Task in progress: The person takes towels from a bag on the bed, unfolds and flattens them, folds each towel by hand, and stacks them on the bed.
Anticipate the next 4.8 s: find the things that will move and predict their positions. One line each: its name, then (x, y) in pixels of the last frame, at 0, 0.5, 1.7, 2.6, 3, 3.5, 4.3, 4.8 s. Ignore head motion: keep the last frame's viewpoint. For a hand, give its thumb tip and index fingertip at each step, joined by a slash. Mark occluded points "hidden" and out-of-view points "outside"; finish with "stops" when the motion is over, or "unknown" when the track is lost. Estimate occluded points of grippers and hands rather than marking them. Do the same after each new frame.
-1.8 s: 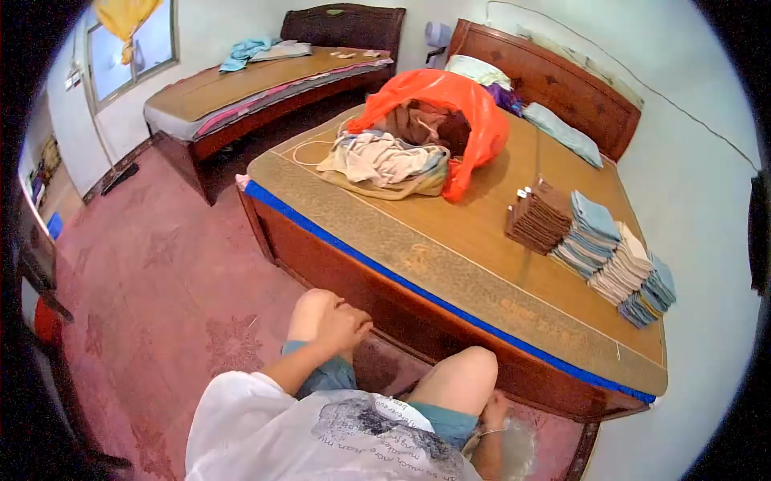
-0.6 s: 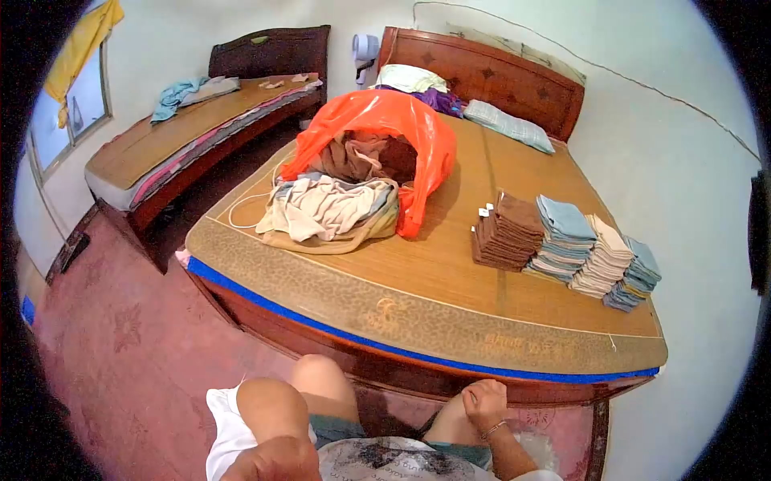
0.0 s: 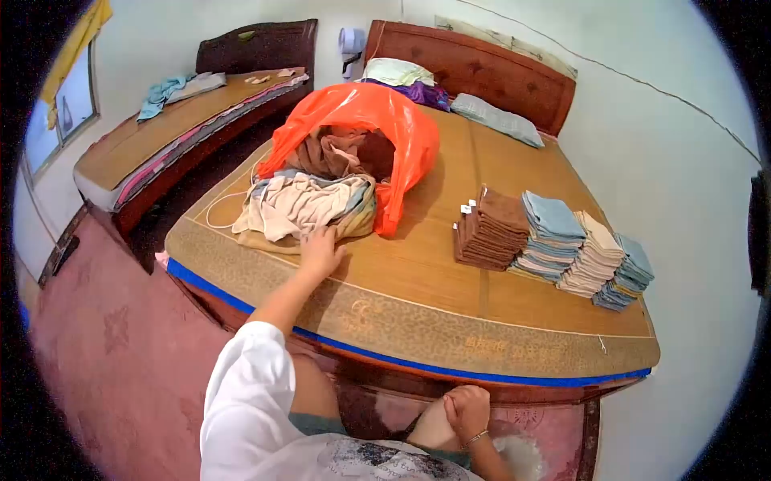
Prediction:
mustard yellow towel: (337, 236) (342, 195) (522, 261) (446, 324) (451, 329) (494, 337) (479, 327) (432, 330)
bundle of crumpled blue, cream and brown towels: (304, 204) (271, 200) (372, 226) (315, 193) (326, 204) stops
left hand: (343, 247)/(335, 227) (325, 156)/(324, 159) (538, 330)/(552, 305) (321, 241)/(314, 225) (400, 305)/(397, 287) (393, 291)/(390, 281) (392, 276)/(392, 273) (321, 282)/(318, 271)
right hand: (447, 397)/(449, 398) (461, 400)/(465, 399) (498, 374)/(499, 364) (462, 356)/(462, 324) (467, 314)/(476, 287) (531, 314)/(531, 310) (567, 330)/(565, 324) (572, 342)/(576, 339)

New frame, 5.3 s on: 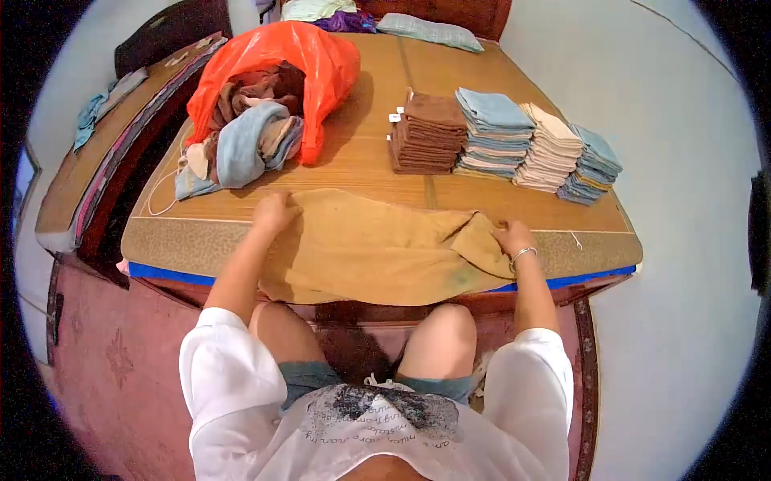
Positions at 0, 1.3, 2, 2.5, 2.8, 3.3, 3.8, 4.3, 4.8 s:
mustard yellow towel: (379, 249) (389, 269) (383, 135) (387, 268) (384, 259) (371, 255) (384, 267) (369, 269) (380, 268)
left hand: (296, 208)/(288, 190) (271, 237)/(272, 230) (172, 139)/(172, 119) (236, 306)/(236, 295) (245, 304)/(241, 295) (239, 303)/(230, 297) (232, 305)/(228, 309) (233, 243)/(237, 242) (254, 229)/(248, 224)
right hand: (496, 230)/(504, 222) (509, 246)/(509, 242) (616, 203)/(615, 188) (536, 298)/(532, 296) (536, 264)/(535, 261) (527, 253)/(525, 251) (539, 284)/(535, 283) (532, 265)/(529, 264) (514, 248)/(517, 246)

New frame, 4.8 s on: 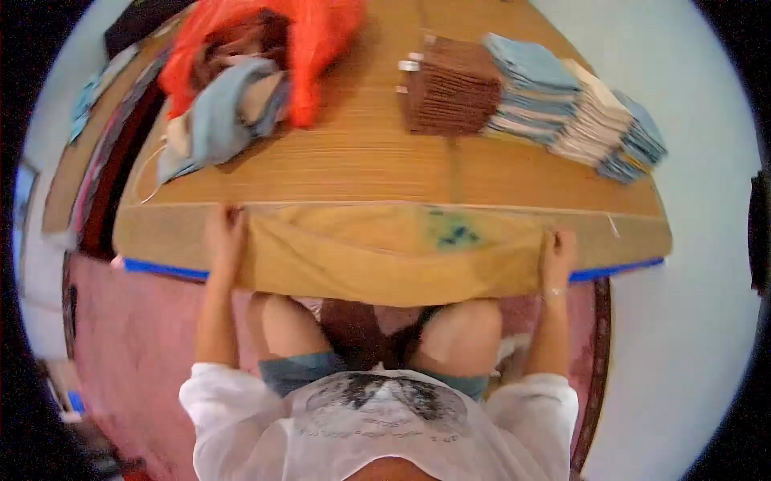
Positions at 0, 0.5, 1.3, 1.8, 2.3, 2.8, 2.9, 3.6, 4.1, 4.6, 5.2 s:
mustard yellow towel: (392, 255) (395, 256) (397, 244) (399, 234) (410, 228) (395, 240) (386, 238) (386, 229) (386, 218) stops
left hand: (242, 212)/(236, 205) (241, 212)/(235, 205) (246, 214)/(244, 209) (242, 214)/(243, 205) (194, 228)/(194, 222) (162, 240)/(168, 230) (170, 235)/(177, 229) (230, 190)/(221, 178) (240, 192)/(227, 170) (378, 257)/(369, 213) (255, 225)/(232, 195)
right hand: (549, 232)/(552, 228) (546, 231)/(559, 222) (540, 229)/(545, 224) (555, 233)/(558, 224) (623, 251)/(625, 242) (621, 248)/(623, 240) (606, 236)/(607, 229) (544, 198)/(548, 190) (537, 203)/(544, 187) (432, 262)/(442, 224) (513, 237)/(532, 210)

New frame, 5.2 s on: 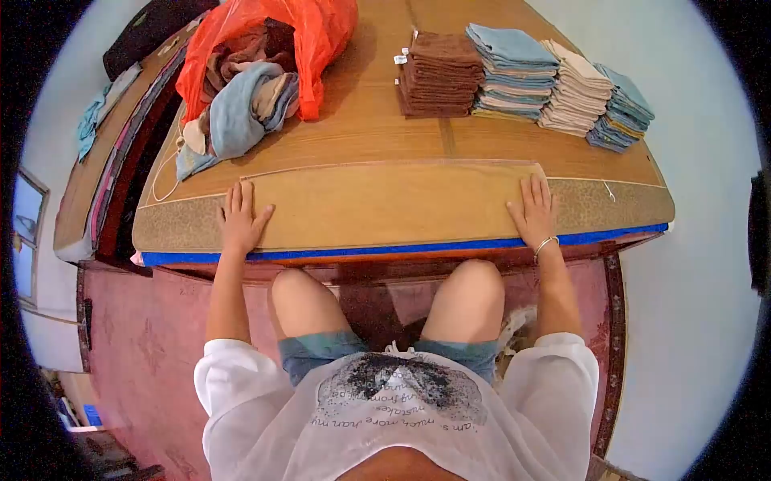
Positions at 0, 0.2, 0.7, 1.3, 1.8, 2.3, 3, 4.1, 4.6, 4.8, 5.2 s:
left hand: (270, 208)/(248, 182) (325, 202)/(304, 167) (298, 196)/(279, 166) (270, 184)/(254, 165) (361, 222)/(345, 184) (279, 205)/(260, 178) (268, 201)/(256, 176) (302, 391)/(303, 394) (301, 362)/(301, 367) (298, 357)/(298, 361) (244, 286)/(245, 283)
right hand: (509, 204)/(525, 179) (502, 196)/(517, 172) (504, 191)/(515, 162) (520, 180)/(524, 168) (417, 231)/(424, 196) (511, 195)/(531, 176) (524, 302)/(531, 284) (493, 360)/(498, 354) (501, 296)/(508, 292) (504, 287)/(508, 283) (509, 274)/(509, 268)

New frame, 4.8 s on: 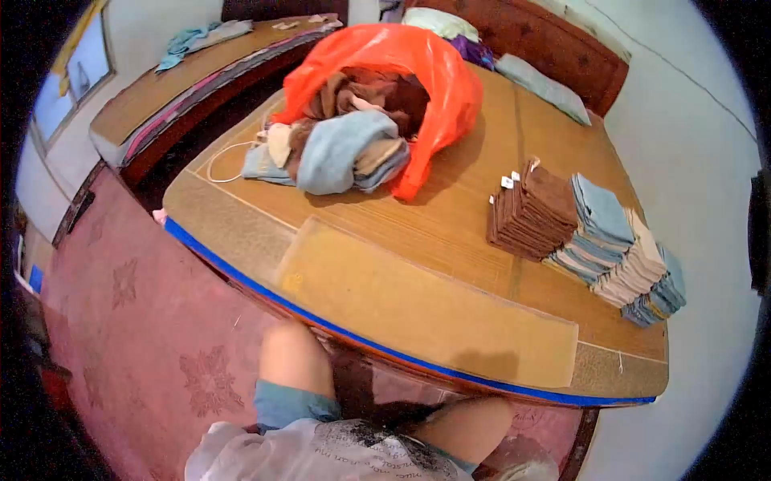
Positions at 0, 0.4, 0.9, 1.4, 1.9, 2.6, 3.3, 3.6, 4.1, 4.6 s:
left hand: (270, 392)/(267, 394) (268, 330)/(269, 326) (361, 335)/(362, 329) (310, 335)/(309, 320) (294, 350)/(290, 328) (261, 330)/(267, 322) (247, 340)/(250, 335) (247, 383)/(239, 370) (265, 444)/(260, 436) (252, 415)/(250, 413)
right hand: (493, 416)/(497, 413) (507, 411)/(508, 403) (477, 437)/(467, 429) (499, 410)/(502, 397) (512, 412)/(497, 402) (496, 420)/(506, 406) (506, 356)/(513, 340) (500, 349)/(512, 328) (502, 348)/(513, 328) (507, 347)/(518, 328)

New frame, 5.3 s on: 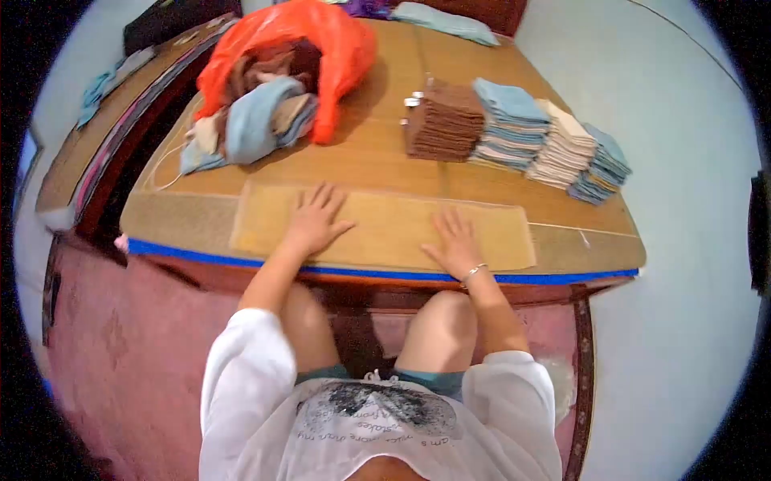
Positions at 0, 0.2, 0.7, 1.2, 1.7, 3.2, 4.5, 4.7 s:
mustard yellow towel: (383, 228) (383, 228) (383, 228) (383, 228) (383, 228) (375, 227) (444, 231) (445, 232)
left hand: (349, 225)/(339, 194) (315, 221)/(305, 187) (327, 220)/(318, 185) (309, 216)/(299, 180) unknown
right hand: (428, 245)/(441, 214) (469, 242)/(484, 215) (478, 229)/(490, 206) (463, 233)/(482, 201) (477, 240)/(489, 214) (450, 236)/(460, 210) (519, 222)/(521, 216) (523, 224)/(526, 224)

